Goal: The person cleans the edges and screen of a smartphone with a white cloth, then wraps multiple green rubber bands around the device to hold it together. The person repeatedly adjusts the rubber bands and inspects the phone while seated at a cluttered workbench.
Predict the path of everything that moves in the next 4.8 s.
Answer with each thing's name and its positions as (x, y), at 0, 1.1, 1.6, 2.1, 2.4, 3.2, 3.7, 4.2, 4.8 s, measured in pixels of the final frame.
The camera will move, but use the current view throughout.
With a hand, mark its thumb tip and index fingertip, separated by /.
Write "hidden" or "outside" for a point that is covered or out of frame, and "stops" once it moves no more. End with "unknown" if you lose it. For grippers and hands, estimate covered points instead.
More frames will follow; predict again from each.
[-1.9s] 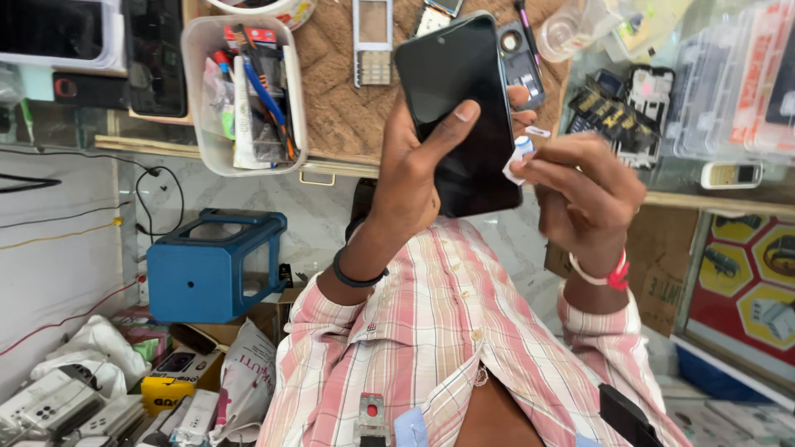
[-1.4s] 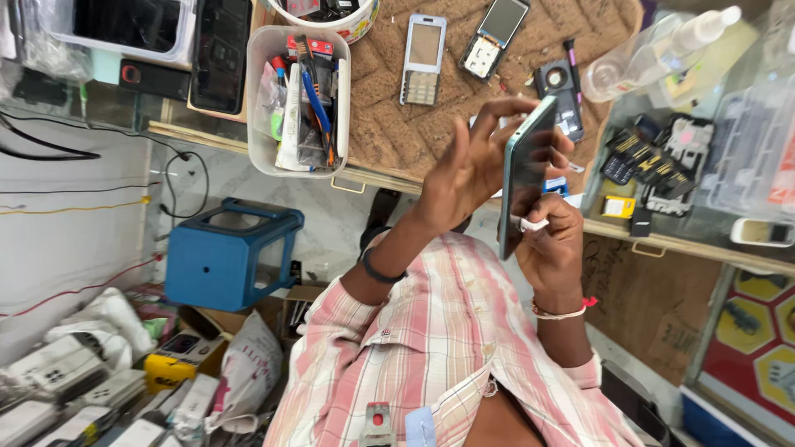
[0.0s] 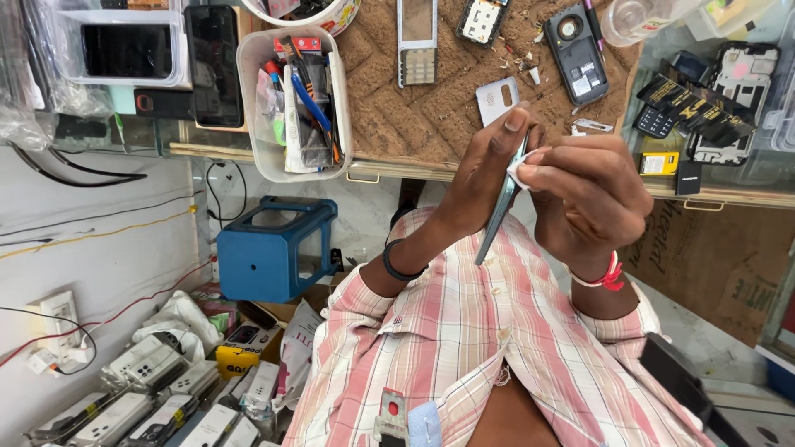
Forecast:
light blue smartphone: (502, 205) (491, 205) (492, 202) (493, 206) (494, 217) (498, 210) (504, 213) (505, 229) (511, 231)
small white cloth: (517, 171) (501, 179) (479, 215) (482, 216) (483, 226) (500, 205) (525, 175) (539, 194) (532, 206)
left hand: (510, 119)/(528, 153) (514, 106)/(533, 149) (504, 98)/(525, 154) (513, 106)/(527, 157) (523, 113)/(534, 168) (529, 114)/(539, 161) (523, 120)/(541, 156) (547, 140)/(555, 185) (552, 147)/(571, 184)
right hand: (531, 168)/(533, 171) (521, 186)/(506, 182) (505, 210)/(491, 210) (505, 210)/(493, 207) (500, 206)/(497, 206) (531, 197)/(512, 196) (533, 189)/(525, 185) (564, 189)/(557, 189) (560, 207)/(556, 208)

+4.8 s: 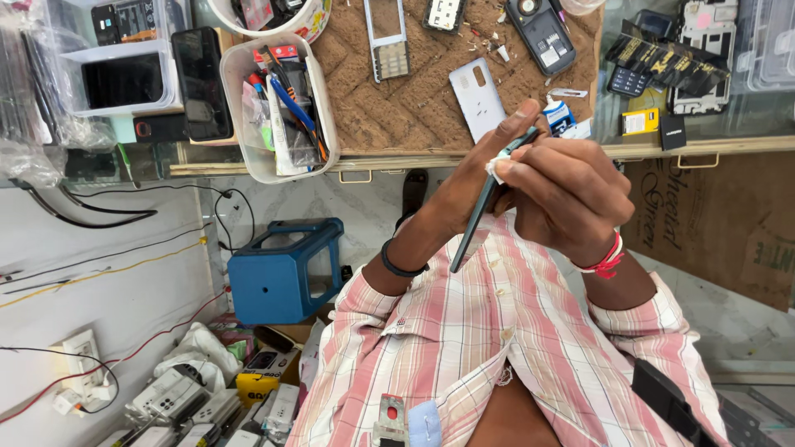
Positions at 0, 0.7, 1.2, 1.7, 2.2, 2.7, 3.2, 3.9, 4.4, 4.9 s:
light blue smartphone: (487, 199) (490, 191) (461, 143) (479, 159) (589, 102) (576, 114) (491, 126) (494, 122) (503, 139) (507, 150)
small white cloth: (497, 168) (510, 154) (504, 169) (523, 152) (536, 127) (548, 103) (561, 79) (508, 167) (536, 150) (574, 155)
left hand: (510, 112)/(537, 147) (514, 109)/(539, 145) (389, 108)/(441, 108) (440, 109)/(494, 96) (375, 55)/(424, 28) (419, 63)/(469, 43) (487, 154)/(495, 117) (497, 150)/(498, 115) (500, 168)/(505, 129) (509, 184)/(508, 143)
right hand: (524, 166)/(517, 164) (537, 144)/(521, 140) (511, 174)/(504, 168) (526, 152)/(524, 149) (565, 127)/(547, 128) (560, 130)/(537, 125) (563, 80)/(561, 76) (531, 154)/(513, 156) (546, 154)/(542, 152) (592, 146)/(585, 151)

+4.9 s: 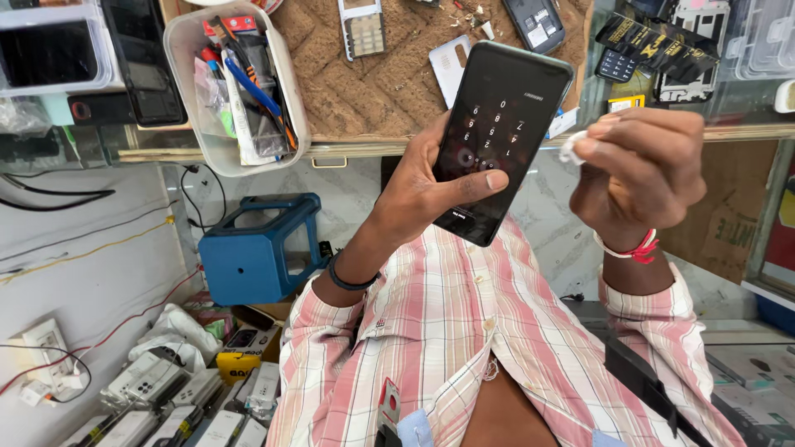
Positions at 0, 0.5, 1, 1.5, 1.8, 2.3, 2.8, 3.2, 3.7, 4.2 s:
light blue smartphone: (499, 142) (509, 146) (486, 164) (492, 161) (492, 160) (505, 150) (504, 150) (509, 144) (497, 156) (497, 144)
small white cloth: (573, 148) (569, 120) (528, 160) (551, 122) (538, 143) (571, 128) (560, 122) (553, 120) (513, 127) (576, 112)
left hand: (500, 182)/(500, 132) (508, 190)/(504, 150) (503, 166)/(501, 142) (510, 170)/(514, 146) (511, 165)/(517, 142) (520, 170)/(526, 139) (523, 173)/(526, 141) (528, 171)/(525, 134) (523, 171)/(529, 122) (508, 171)/(507, 151)
right hand: (593, 138)/(586, 145) (573, 137)/(573, 135) (543, 152)/(542, 154) (559, 122)/(564, 115) (555, 135)/(561, 124) (574, 127)/(585, 121) (572, 129)/(564, 115) (563, 124)/(554, 116) (550, 129)/(536, 122) (599, 106)/(592, 100)

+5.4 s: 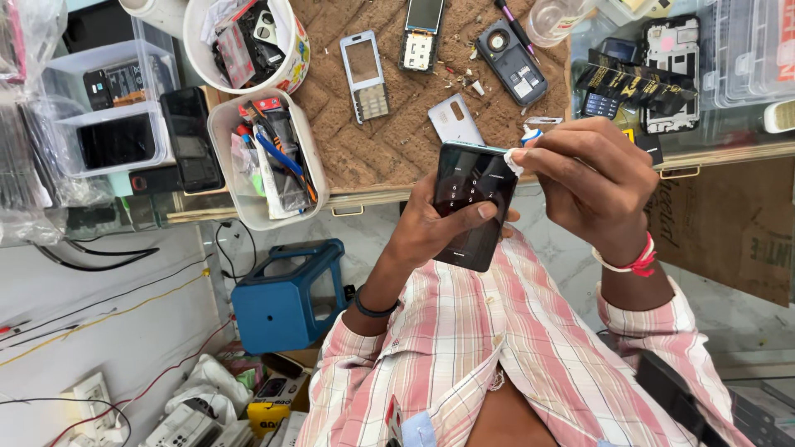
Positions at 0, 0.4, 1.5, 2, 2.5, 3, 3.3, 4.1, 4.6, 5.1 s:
light blue smartphone: (473, 205) (462, 194) (485, 174) (495, 180) (448, 139) (400, 153) (420, 168) (435, 180) (437, 184) (441, 183)
small white cloth: (513, 160) (492, 180) (512, 150) (522, 121) (521, 129) (462, 176) (459, 166) (470, 193) (474, 217) (474, 173)
left hand: (488, 208)/(491, 175) (480, 186)/(478, 165) (505, 187)/(494, 159) (498, 210)/(493, 185) (439, 145)/(420, 129) (403, 152)/(389, 126) (423, 167)/(414, 133) (439, 179)/(428, 139) (441, 185)/(431, 138) (447, 191)/(433, 144)
right hand: (536, 152)/(526, 150) (511, 172)/(504, 172) (522, 147)/(516, 143) (528, 114)/(528, 118) (520, 138)/(525, 129) (470, 176)/(467, 173) (468, 167)/(457, 167) (486, 191)/(475, 196) (497, 216)/(492, 206) (490, 177)/(480, 182)

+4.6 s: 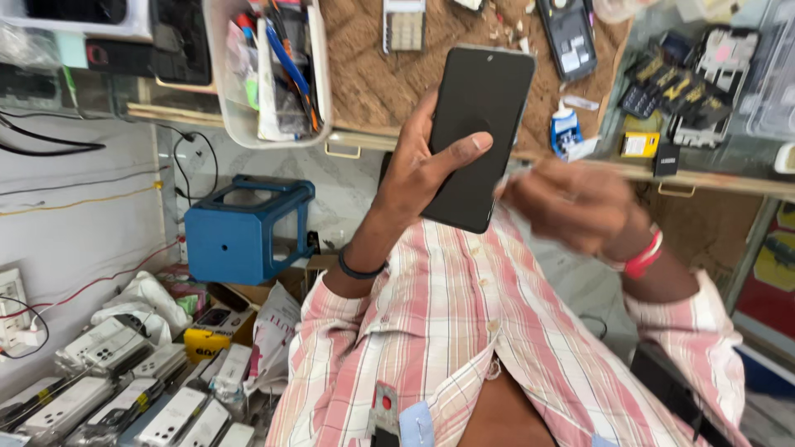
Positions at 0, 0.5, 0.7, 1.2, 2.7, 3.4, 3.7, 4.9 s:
light blue smartphone: (477, 139) (482, 139) (476, 139) (480, 136) (476, 121) (502, 138) (502, 144) (531, 153)
small white cloth: (503, 186) (522, 135) (520, 138) (515, 146) (506, 170) (550, 122) (561, 123) (607, 127)
left hand: (485, 139)/(481, 84) (488, 148)/(481, 92) (483, 148)/(479, 84) (485, 146)/(476, 92) (480, 125)/(474, 80) (506, 153)/(499, 94) (512, 156)/(503, 92) (524, 183)/(519, 142)
right hand: (528, 191)/(528, 177) (538, 145)/(527, 146) (523, 201)/(502, 189) (534, 180)/(513, 171) (535, 176)/(518, 176) (563, 142)/(559, 129) (545, 198)/(531, 171) (610, 129)/(621, 112)

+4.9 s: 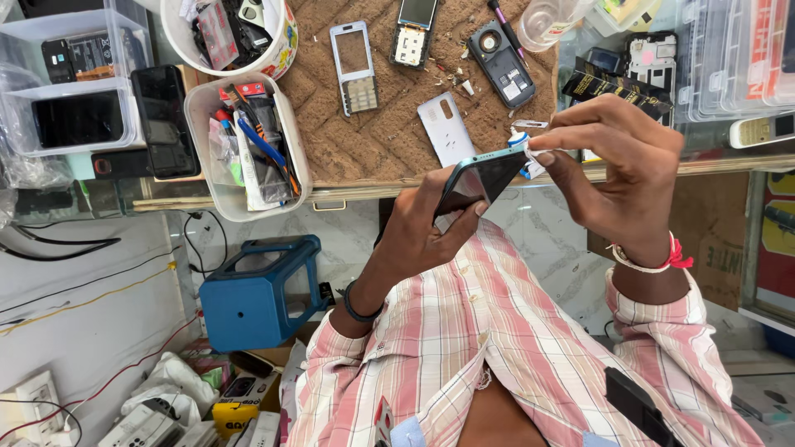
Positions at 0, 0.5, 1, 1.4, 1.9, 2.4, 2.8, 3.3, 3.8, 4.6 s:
light blue smartphone: (482, 180) (455, 185) (457, 181) (468, 185) (461, 188) (472, 182) (409, 165) (409, 154) (495, 153) (444, 155)
small white cloth: (534, 151) (555, 138) (497, 185) (487, 178) (477, 180) (483, 174) (534, 120) hidden hidden hidden
left hand: (483, 207)/(468, 173) (462, 212)/(436, 180) (467, 209)/(439, 173) (475, 209)/(462, 172) (469, 211)/(457, 175) (479, 206)/(470, 166) (423, 167)/(402, 131) (418, 152)/(402, 128) (259, 111)/(353, 76) (363, 160)/(362, 132)
right hand: (539, 152)/(542, 137) (550, 132)/(562, 121) (505, 182)/(501, 173) (499, 168)/(490, 166) (496, 170)/(482, 170) (494, 164)/(485, 160) (548, 135)/(536, 117) (460, 169)/(462, 136) (485, 176)/(482, 137) (445, 178)/(449, 155)

